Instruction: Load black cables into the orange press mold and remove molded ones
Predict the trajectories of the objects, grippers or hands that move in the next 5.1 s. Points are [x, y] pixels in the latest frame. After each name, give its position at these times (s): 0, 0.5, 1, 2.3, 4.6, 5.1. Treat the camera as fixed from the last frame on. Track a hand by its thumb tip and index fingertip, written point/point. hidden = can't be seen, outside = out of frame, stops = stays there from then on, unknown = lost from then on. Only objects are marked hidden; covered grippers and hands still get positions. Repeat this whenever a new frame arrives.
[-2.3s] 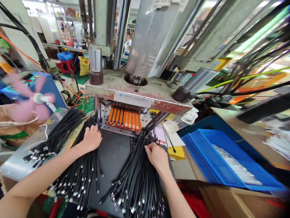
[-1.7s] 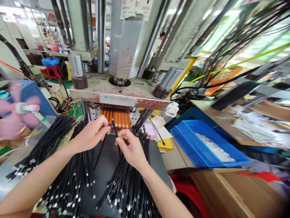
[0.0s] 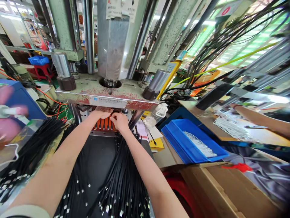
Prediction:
black cable: hidden hidden [91, 154] [116, 117] [116, 119] [116, 119]
black cable: hidden hidden [123, 148] [121, 116] [120, 120] [120, 120]
left hand: [113, 110]/[113, 109] [89, 135]/[87, 135] [95, 138]/[95, 142] [116, 134]/[121, 129] unknown
right hand: [111, 118]/[111, 119] [132, 146]/[136, 151] [123, 148]/[122, 147] [116, 116]/[116, 119] unknown

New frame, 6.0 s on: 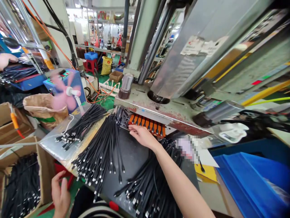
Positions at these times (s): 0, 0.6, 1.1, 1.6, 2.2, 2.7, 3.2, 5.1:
black cable: hidden hidden [103, 124] [130, 118] [119, 129] [111, 136] [110, 133] [119, 151]
black cable: hidden [163, 151] [181, 148] [143, 137] [122, 129] [113, 134] [112, 132] [121, 148]
left hand: [64, 177]/[63, 172] [106, 121]/[102, 121] [108, 119]/[105, 122] [146, 124]/[145, 125] [124, 112]/[120, 117] [105, 116]/[103, 119] [103, 115]/[101, 114] unknown
right hand: [130, 132]/[126, 128] [157, 153]/[164, 154] [177, 152]/[195, 148] [157, 150]/[151, 144] [129, 153]/[134, 161] [114, 175]/[115, 170] [126, 134]/[123, 134] unknown

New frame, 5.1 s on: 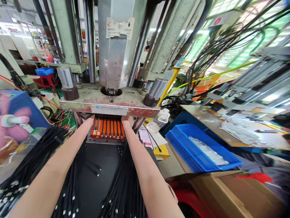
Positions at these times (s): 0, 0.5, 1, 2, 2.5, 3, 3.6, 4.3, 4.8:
black cable: [90, 169] [90, 169] [90, 169] [90, 169] [90, 169] [90, 169] [76, 158] [95, 127] [94, 125]
black cable: [92, 165] [92, 165] [92, 165] [92, 165] [92, 165] [92, 165] [79, 156] [98, 123] [97, 129]
bunch of molded black cables: hidden hidden [108, 126] [118, 149] hidden hidden [35, 156] hidden hidden
black plastic runner: hidden hidden hidden [128, 137] [179, 166] hidden hidden hidden hidden

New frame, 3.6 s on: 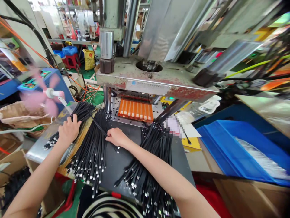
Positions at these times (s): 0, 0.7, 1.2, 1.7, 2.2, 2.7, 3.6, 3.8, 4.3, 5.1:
black cable: [101, 130] [122, 104] [121, 102] [123, 105] [125, 102] stops
black cable: [103, 129] [125, 101] [123, 107] [127, 105] [129, 103] stops
black cable: hidden hidden hidden hidden [105, 122] [128, 132] [138, 105] [135, 100] [133, 101] [132, 105]
black cable: hidden hidden hidden hidden [156, 138] [141, 133] [141, 106] [138, 102] [137, 111] [135, 105]
left hand: [81, 122]/[75, 114] [121, 115]/[123, 113] [124, 116]/[128, 108] unknown
right hand: [107, 138]/[109, 140] [124, 99]/[125, 103] [128, 100]/[125, 100] [127, 105]/[130, 104] [155, 133]/[158, 138] [138, 122]/[138, 125] [127, 118]/[127, 119] [132, 101]/[131, 104] [134, 102]/[130, 100] [154, 119]/[155, 122]

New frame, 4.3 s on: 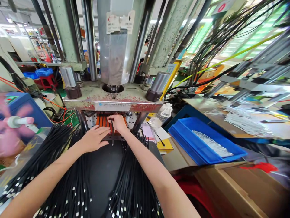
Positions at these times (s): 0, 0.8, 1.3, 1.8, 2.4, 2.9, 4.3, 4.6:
black cable: [112, 129] [110, 122] stops
black cable: hidden hidden [88, 151] [109, 138] [121, 121] [116, 124] [115, 121] [115, 121]
black cable: hidden [131, 140] [129, 148] [113, 134] [124, 119] [120, 125] [119, 121] [119, 121]
black cable: hidden hidden hidden hidden hidden hidden [124, 151] [118, 152]
left hand: [107, 141]/[111, 131] [99, 125]/[100, 123] [92, 136]/[93, 138] [117, 122]/[116, 124] [119, 128]/[119, 123] [117, 126]/[119, 120] [93, 149]/[89, 147] [92, 142]/[91, 145]
right hand: [109, 119]/[106, 118] [129, 133]/[131, 135] [127, 142]/[126, 143] [112, 141]/[112, 145] [116, 118]/[116, 122] [119, 119]/[118, 119] [119, 144]/[121, 149] [111, 147]/[114, 151]

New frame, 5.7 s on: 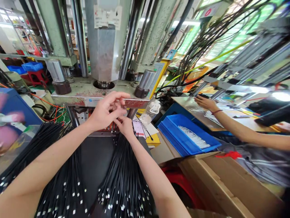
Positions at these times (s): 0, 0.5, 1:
black cable: [115, 118] [104, 131] [113, 119]
left hand: [124, 110]/[125, 103] [114, 135]/[117, 126] [116, 125]/[117, 120]
right hand: [114, 120]/[114, 122] [116, 117]/[113, 115] [116, 122]/[115, 117]

